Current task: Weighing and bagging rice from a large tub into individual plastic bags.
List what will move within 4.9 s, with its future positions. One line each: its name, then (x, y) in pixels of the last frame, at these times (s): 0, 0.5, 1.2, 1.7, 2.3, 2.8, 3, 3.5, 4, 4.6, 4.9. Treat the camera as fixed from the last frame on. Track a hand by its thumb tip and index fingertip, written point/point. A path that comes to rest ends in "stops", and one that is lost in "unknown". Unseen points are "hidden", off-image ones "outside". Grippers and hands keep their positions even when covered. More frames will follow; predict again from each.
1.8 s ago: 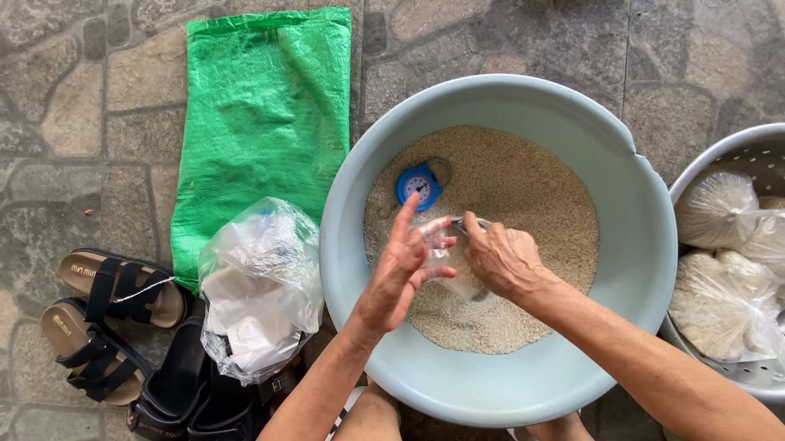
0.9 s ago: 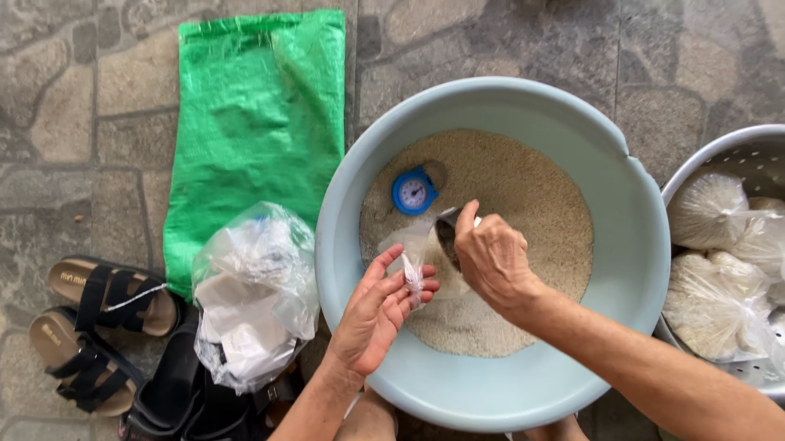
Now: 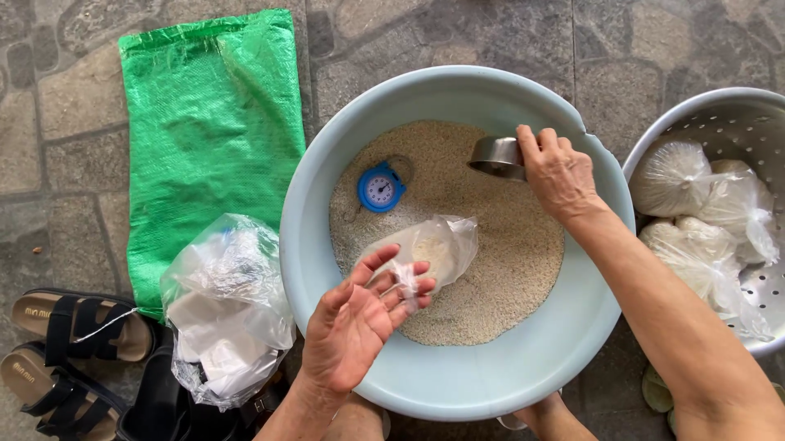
clear plastic bag of rice: (429, 249) (434, 238) (518, 204) (492, 201) (487, 209) (481, 211) (482, 212) (508, 216) (509, 214) (508, 214) (495, 203)
small steel bowl: (500, 158) (513, 235) (515, 304) (545, 249) (536, 215) (529, 212) (559, 210) (551, 276) (484, 289) (534, 303) (564, 247)
left hand: (347, 281)/(394, 248) (395, 249)/(462, 215) (449, 224)/(463, 200) (446, 243)/(457, 214) (457, 248)/(462, 214) (460, 238)/(458, 220) (451, 234)/(456, 216) (437, 226)/(449, 204) (433, 226)/(452, 206) (431, 228)/(452, 210) (450, 239)/(461, 221)
right hand: (532, 159)/(526, 127) (528, 244)/(507, 225) (522, 309)/(506, 289) (548, 267)/(535, 255) (541, 209)/(545, 181) (534, 200)/(538, 178) (559, 208)/(561, 181) (534, 280)/(542, 248) (478, 311)/(450, 289) (535, 309)/(515, 263) (570, 264)/(562, 218)

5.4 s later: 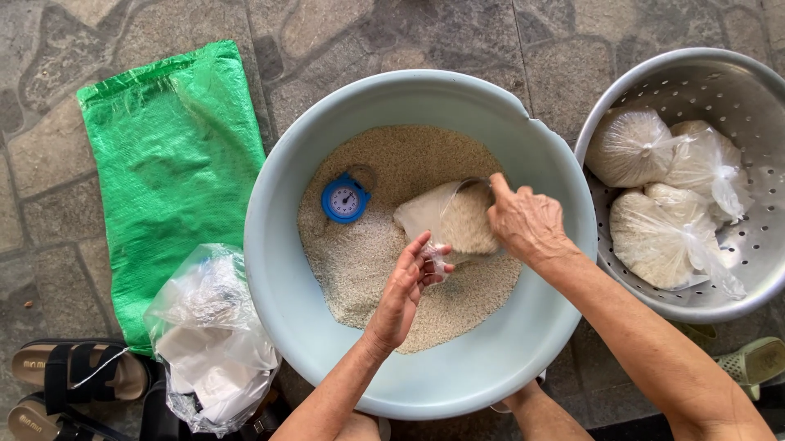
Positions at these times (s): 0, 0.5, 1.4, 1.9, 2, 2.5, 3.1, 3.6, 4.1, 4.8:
clear plastic bag of rice: (439, 218) (434, 220) (451, 223) (450, 222) (446, 220) (439, 234) (381, 254) (366, 284) (345, 283) (358, 234)
small steel bowl: (473, 218) (459, 224) (443, 307) (458, 300) stops
blue hanging scale: (343, 200) (343, 200) (343, 200) (343, 200) (343, 200) (343, 200) (343, 200) (343, 200) (353, 169) (389, 220)
left hand: (417, 269)/(427, 232) (398, 258)/(412, 224) (377, 251)/(397, 219) (379, 250)/(397, 222) (385, 252)/(398, 222) (405, 285)/(415, 236) (376, 288)/(380, 263) (404, 345)/(408, 316) (386, 332)/(386, 292) (353, 258)/(352, 252)
right hand: (498, 203)/(500, 185) (470, 218)/(470, 182) (463, 297)/(462, 270) (495, 205)/(500, 208) (503, 210)/(496, 221) (488, 251)/(486, 251) (392, 323)/(374, 291) (385, 180)/(386, 171) (372, 177)/(370, 175) (427, 219)/(415, 203)

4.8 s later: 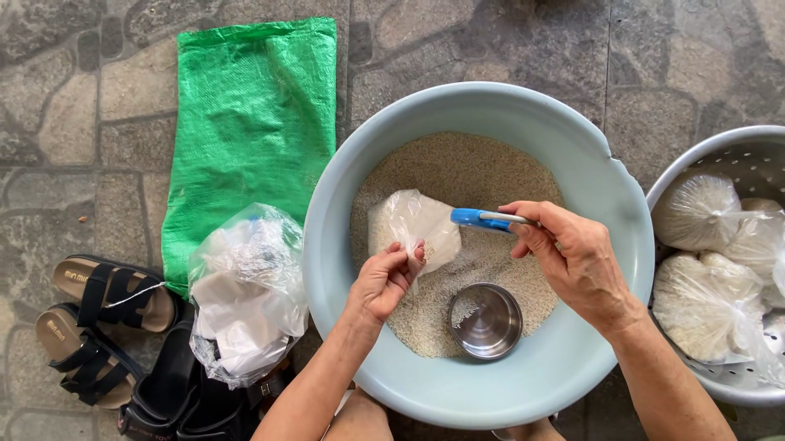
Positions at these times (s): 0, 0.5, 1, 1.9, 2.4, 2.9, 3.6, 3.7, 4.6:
clear plastic bag of rice: (413, 229) (415, 222) (414, 220) (422, 221) (415, 238) (436, 301) (490, 321) (490, 328) outside
blue hanging scale: (478, 219) (471, 224) (456, 236) (443, 243) (452, 242) (486, 283) (585, 328) (593, 337) hidden
left hand: (404, 251)/(401, 245) (426, 232)/(435, 228) (434, 235)/(442, 224) (434, 240)/(433, 238) (424, 235)/(417, 220) outside outside outside outside
right hand: (517, 228)/(507, 210) (516, 237)/(506, 222) (503, 246)/(494, 233) (489, 257)/(479, 242) (484, 250)/(492, 237) (501, 252)/(506, 236) (617, 264)/(617, 246) (625, 269)/(628, 250) unknown

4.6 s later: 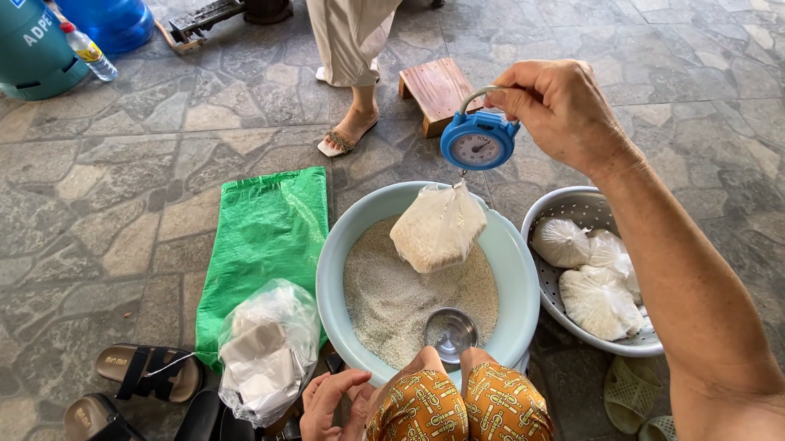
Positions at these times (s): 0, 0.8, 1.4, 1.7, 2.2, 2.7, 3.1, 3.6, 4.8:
clear plastic bag of rice: (438, 228) (464, 241) (453, 238) (452, 252) (452, 253) (452, 253) (452, 253) (452, 253) (459, 258)
blue hanging scale: (476, 143) (478, 211) (472, 210) (468, 213) (482, 205) (484, 201) (486, 204) (489, 205) (473, 209)
left hand: (367, 391)/(360, 377) (445, 260)/(442, 255) (467, 257)/(463, 257) (463, 259)/(462, 258) (395, 246)/(389, 238) (385, 260)/(387, 271) (464, 264)/(458, 279) (439, 255)/(447, 261) (456, 259)/(459, 252)
right hand: (492, 94)/(492, 98) (483, 199)/(487, 200) (480, 203)/(484, 202) (474, 206)/(476, 204) (494, 200)/(498, 198) (497, 195)/(501, 195) (498, 199)/(502, 198) (501, 201)/(505, 200) (483, 208)/(486, 207)

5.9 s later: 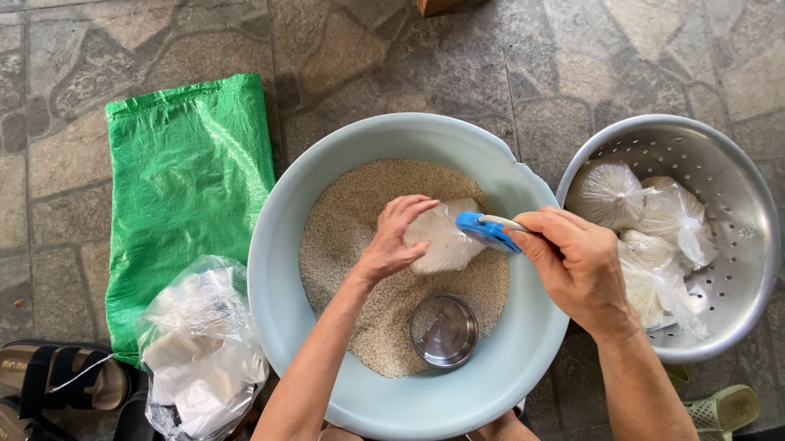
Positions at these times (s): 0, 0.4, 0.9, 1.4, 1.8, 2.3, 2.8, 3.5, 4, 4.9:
clear plastic bag of rice: (445, 236) (429, 228) (430, 232) (422, 234) (423, 228) (423, 231) (439, 244) (446, 249) (435, 239) (452, 233)
blue hanging scale: (488, 232) (513, 218) (516, 219) (504, 221) (501, 218) (489, 224) (471, 231) (463, 227) (415, 184) (345, 251)
left hand: (425, 249)/(436, 205) (392, 238)/(392, 211) (395, 238)/(396, 213) (395, 239)/(396, 213) (396, 236)/(397, 211) (409, 233)/(414, 201) (459, 233)/(472, 217) (446, 230)/(449, 223) (442, 254)/(439, 235) (448, 272)/(431, 227)
right hand: (512, 232)/(517, 223) (588, 203)/(582, 196) (612, 188)/(606, 178) (596, 193)/(594, 180) (586, 195)/(588, 184) (557, 203)/(559, 195) (499, 227)/(500, 222) (489, 214)/(485, 216) (460, 194)/(454, 198) (482, 239)/(475, 206)

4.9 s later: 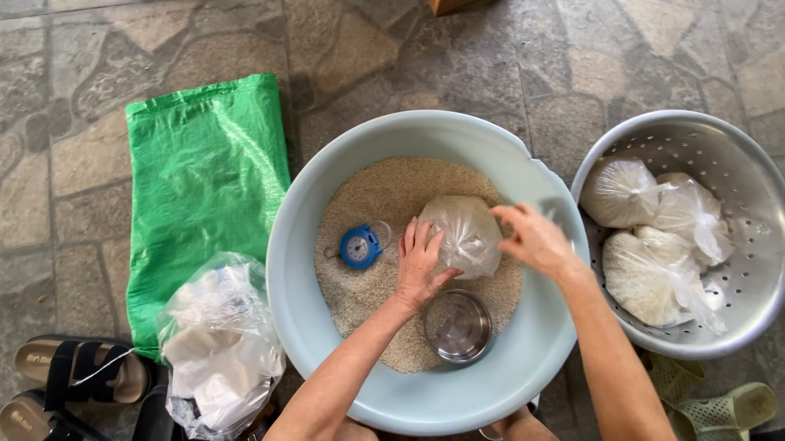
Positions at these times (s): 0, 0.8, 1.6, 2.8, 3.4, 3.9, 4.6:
clear plastic bag of rice: (462, 236) (455, 238) (380, 318) (379, 326) (388, 294) (378, 337) (382, 340)
left hand: (460, 276)/(442, 230) (428, 259)/(424, 257) (384, 320)/(390, 316) unknown
right hand: (494, 242)/(487, 209) (491, 253)/(493, 254) (387, 350)/(390, 354) (394, 340)/(391, 332) (368, 319)/(370, 313) (416, 333)/(413, 329) (390, 331)/(395, 335)

